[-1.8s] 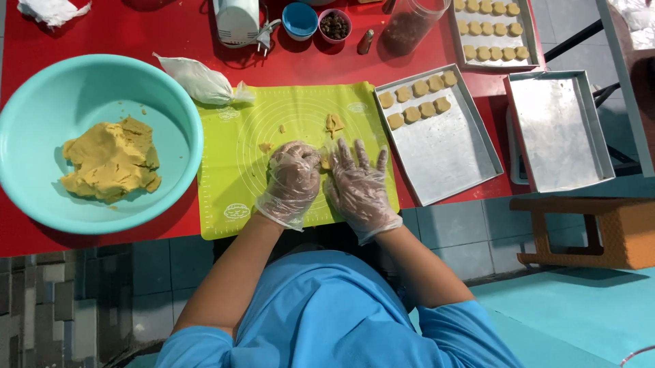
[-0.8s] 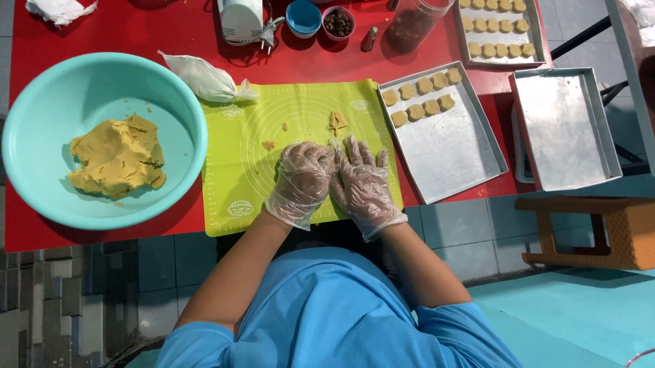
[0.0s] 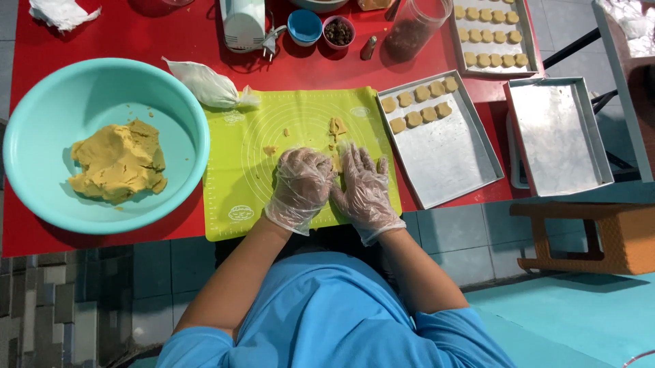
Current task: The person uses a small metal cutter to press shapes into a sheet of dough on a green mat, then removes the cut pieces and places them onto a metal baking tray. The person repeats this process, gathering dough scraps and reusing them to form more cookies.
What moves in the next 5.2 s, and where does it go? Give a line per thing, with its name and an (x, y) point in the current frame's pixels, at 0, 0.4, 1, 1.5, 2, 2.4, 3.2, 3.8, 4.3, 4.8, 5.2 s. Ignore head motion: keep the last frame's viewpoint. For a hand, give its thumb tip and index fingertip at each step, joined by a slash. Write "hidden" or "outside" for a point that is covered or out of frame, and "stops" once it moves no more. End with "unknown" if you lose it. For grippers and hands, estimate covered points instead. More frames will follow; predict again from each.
left hand: (336, 176)/(325, 168) (329, 175)/(325, 170) (342, 174)/(333, 157) (334, 175)/(329, 155) (337, 172)/(330, 173) (327, 178)/(330, 162) (340, 181)/(340, 164) (340, 189)/(341, 164) (342, 187)/(344, 171) (339, 186)/(332, 160) (335, 172)/(327, 162)
right hand: (329, 189)/(344, 148) (329, 176)/(343, 151) (341, 177)/(349, 151) (336, 178)/(337, 156) (336, 175)/(336, 156) (336, 177)/(335, 156) (338, 176)/(338, 155) (340, 173)/(338, 157) (341, 181)/(338, 158) (342, 185)/(340, 155) (336, 180)/(336, 160)

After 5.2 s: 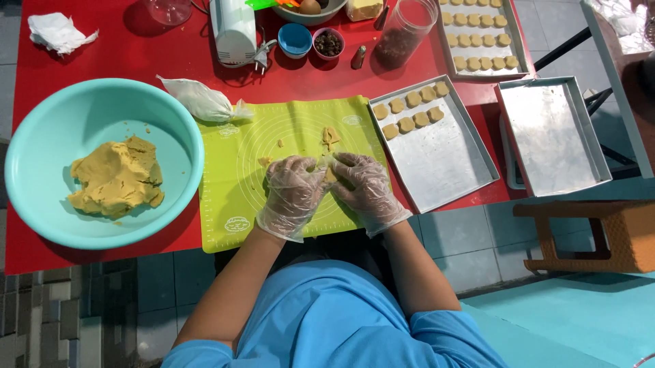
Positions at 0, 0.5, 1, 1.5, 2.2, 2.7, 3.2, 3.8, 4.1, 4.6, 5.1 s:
left hand: (330, 180)/(321, 170) (325, 188)/(320, 187) (312, 179)/(317, 168) (312, 178)/(317, 165) (337, 191)/(331, 167) (336, 197)/(319, 162) (327, 194)/(319, 172) (330, 195)/(320, 167) (329, 188)/(326, 180) (326, 183)/(318, 183) (323, 178)/(318, 181)
right hand: (332, 187)/(330, 168) (333, 180)/(336, 177) (327, 191)/(335, 161) (322, 187)/(321, 172) (341, 191)/(349, 159) (334, 196)/(335, 159) (335, 193)/(321, 170) (344, 180)/(336, 171) (338, 189)/(341, 153) (337, 185)/(344, 153) (336, 184)/(344, 155)

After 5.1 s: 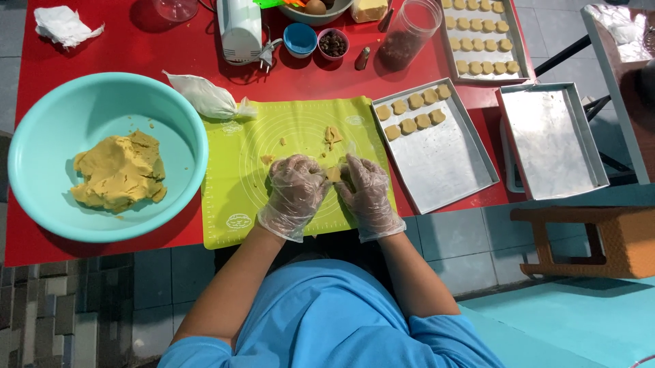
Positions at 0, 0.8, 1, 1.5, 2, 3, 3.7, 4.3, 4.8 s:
left hand: (326, 177)/(321, 180) (323, 176)/(318, 174) (327, 174)/(319, 174) (322, 177)/(319, 176) (320, 176)/(318, 175) (325, 175)/(319, 177) (337, 202)/(342, 178) (337, 202)/(336, 166) (340, 204)/(343, 168)
right hand: (339, 183)/(347, 155) (332, 189)/(335, 168) (332, 191)/(334, 169) (332, 192)/(332, 161) (332, 193)/(327, 168) (331, 193)/(337, 163) (348, 186)/(371, 136) (351, 188)/(367, 147) (349, 187)/(367, 148)

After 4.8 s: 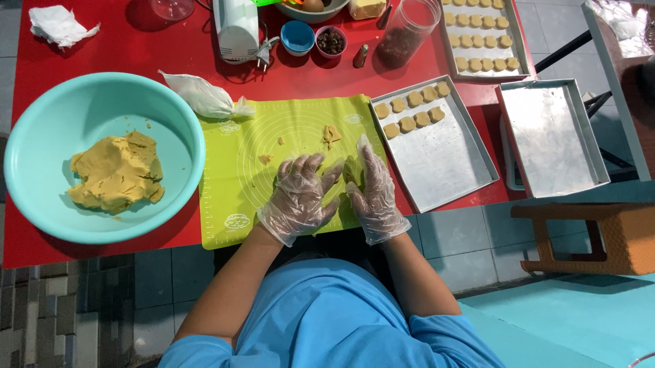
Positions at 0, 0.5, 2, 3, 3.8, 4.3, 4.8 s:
left hand: (338, 203)/(341, 167) (340, 204)/(340, 165) (339, 162)/(320, 149) (336, 170)/(319, 155) (335, 178)/(315, 159) (328, 181)/(320, 167) (330, 193)/(328, 166)
right hand: (348, 186)/(365, 146) (347, 186)/(362, 145) (323, 199)/(334, 167) (320, 198)/(324, 168) (320, 196)/(336, 158) (323, 198)/(340, 157) (325, 198)/(350, 153)

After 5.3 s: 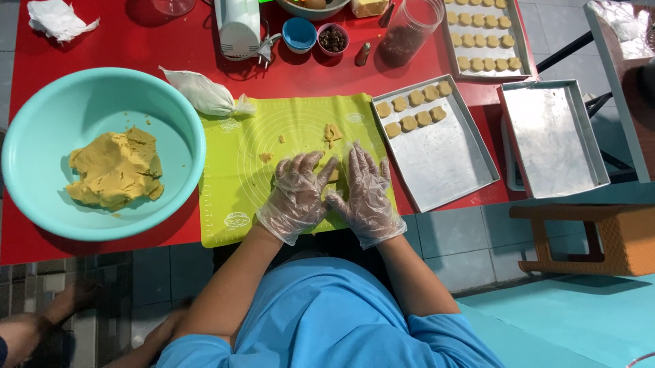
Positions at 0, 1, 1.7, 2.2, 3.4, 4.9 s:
small cut cookie dough piece: (333, 174) (331, 173) (331, 172) (332, 174) (319, 173) (323, 179)
left hand: (335, 185)/(337, 159) (327, 185)/(317, 145) (324, 186)/(320, 158) (322, 182)/(320, 163) (327, 178)/(324, 154) (309, 166)/(315, 169)
right hand: (327, 198)/(350, 152) (334, 191)/(338, 154) (332, 188)/(327, 153) (337, 182)/(335, 154) (315, 182)/(321, 158) (314, 185)/(323, 164)

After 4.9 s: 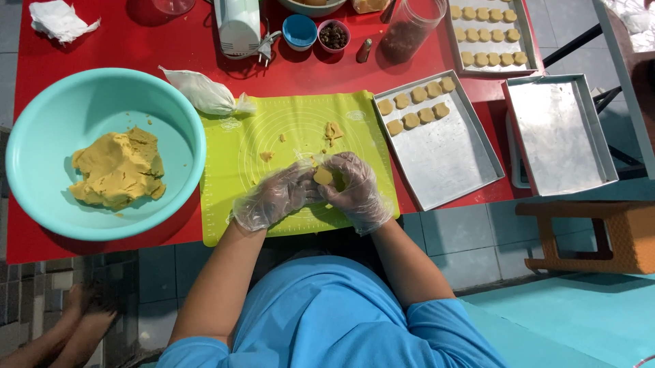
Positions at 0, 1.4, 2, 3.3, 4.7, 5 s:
small cut cookie dough piece: (323, 177) (325, 174) (323, 177) (321, 182) (345, 174) (461, 93)
right hand: (315, 183)/(324, 162) (316, 180)/(325, 161) (316, 182)/(320, 163) (315, 187)/(317, 168) (335, 178)/(343, 174) (460, 93)/(460, 80)

